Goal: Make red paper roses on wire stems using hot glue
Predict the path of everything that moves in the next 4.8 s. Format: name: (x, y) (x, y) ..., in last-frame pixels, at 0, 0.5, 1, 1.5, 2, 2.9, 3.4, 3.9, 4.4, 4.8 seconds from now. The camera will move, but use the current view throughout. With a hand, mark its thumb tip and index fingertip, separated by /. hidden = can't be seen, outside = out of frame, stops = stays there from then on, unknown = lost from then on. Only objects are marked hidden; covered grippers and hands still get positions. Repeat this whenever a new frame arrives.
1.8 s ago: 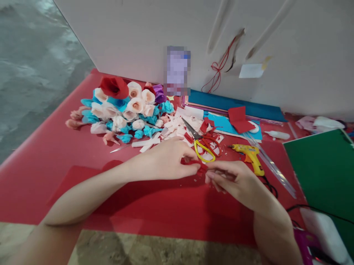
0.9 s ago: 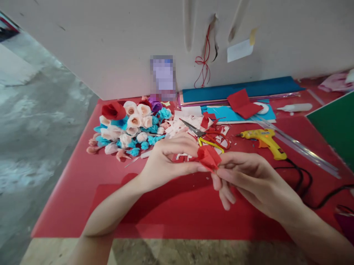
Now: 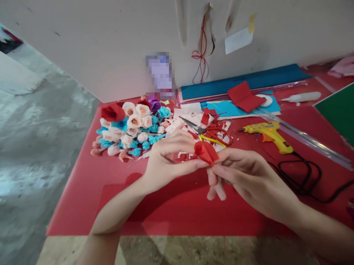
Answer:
red paper rose on wire stem: (206, 153) (205, 150) (204, 149) (202, 150) (204, 148) (205, 152) (197, 150) (203, 155) (195, 150) (199, 152)
left hand: (208, 165)/(207, 160) (207, 158)/(206, 157) (206, 160)/(206, 158) (206, 158)/(206, 157) (204, 162)/(209, 154) (211, 163)/(213, 157) (205, 159)/(206, 155) (210, 165)/(214, 159) (204, 158)/(203, 155) (208, 161)/(206, 158)
right hand: (214, 167)/(216, 175) (211, 166)/(212, 170) (211, 164)/(211, 166) (206, 166)/(207, 167) (209, 167)/(209, 163) (213, 167)/(206, 161) (231, 164)/(226, 165) (223, 161)/(218, 161) (232, 161)/(217, 158) (218, 162)/(218, 164)

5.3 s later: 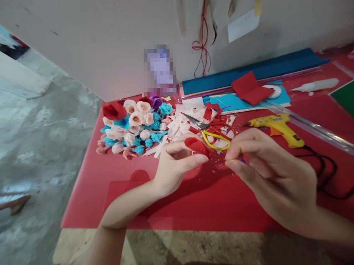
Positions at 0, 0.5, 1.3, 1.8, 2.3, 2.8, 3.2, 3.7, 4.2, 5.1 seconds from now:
red paper rose on wire stem: (197, 146) (201, 151) (199, 150) (197, 147) (192, 143) (199, 148) (202, 153) (200, 152) (149, 119) (182, 135)
left hand: (206, 157)/(205, 153) (210, 161)/(209, 156) (209, 159)/(209, 153) (206, 157)/(204, 154) (202, 149)/(200, 149) (207, 155)/(207, 152) (211, 161)/(211, 153) (210, 161)/(210, 155) (162, 123)/(160, 124) (193, 141)/(190, 142)
right hand: (229, 157)/(232, 164) (219, 156)/(215, 153) (228, 146)/(225, 150) (234, 142)/(234, 151) unknown

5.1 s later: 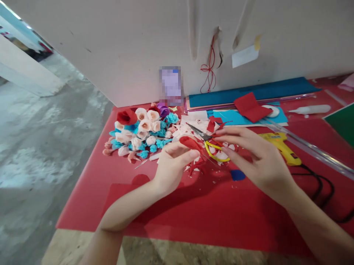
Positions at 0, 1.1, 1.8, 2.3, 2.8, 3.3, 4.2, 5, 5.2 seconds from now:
red paper rose on wire stem: (191, 144) (200, 153) (204, 158) (199, 152) (198, 151) (196, 150) (199, 151) (205, 163) (207, 165)
left hand: (200, 150)/(197, 151) (209, 162)/(205, 162) (212, 167)/(211, 164) (209, 159)/(203, 161) (208, 158)/(200, 160) (206, 157)/(203, 158) (209, 159)/(204, 159) (213, 171)/(214, 165) (218, 176)/(220, 166)
right hand: (224, 147)/(217, 140) (241, 129)/(239, 133) (219, 171)/(216, 177) (223, 146)/(229, 151) (224, 136)/(220, 141) (220, 142)/(229, 143) (229, 160)/(227, 152) (220, 171)/(213, 171) (224, 171)/(217, 173)

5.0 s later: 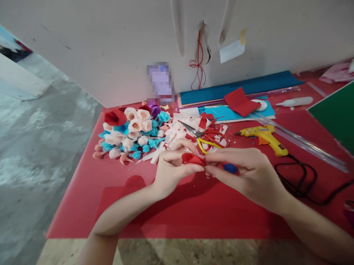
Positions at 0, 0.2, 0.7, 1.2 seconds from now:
red paper rose on wire stem: (193, 160) (195, 161) (200, 167) (201, 165)
left hand: (202, 167)/(201, 161) (206, 171)/(207, 162) (211, 174)/(214, 167) (208, 170)/(212, 166)
right hand: (208, 166)/(201, 166) (212, 166)/(205, 168) (217, 171)/(210, 175) (218, 168)/(212, 171)

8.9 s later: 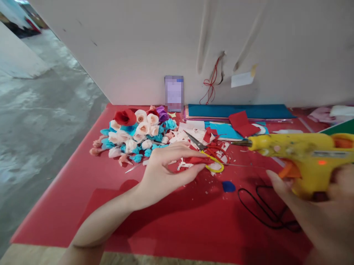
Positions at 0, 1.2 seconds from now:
red paper rose on wire stem: (198, 160) (205, 188)
left hand: (203, 164)/(209, 159) (208, 193)/(221, 191)

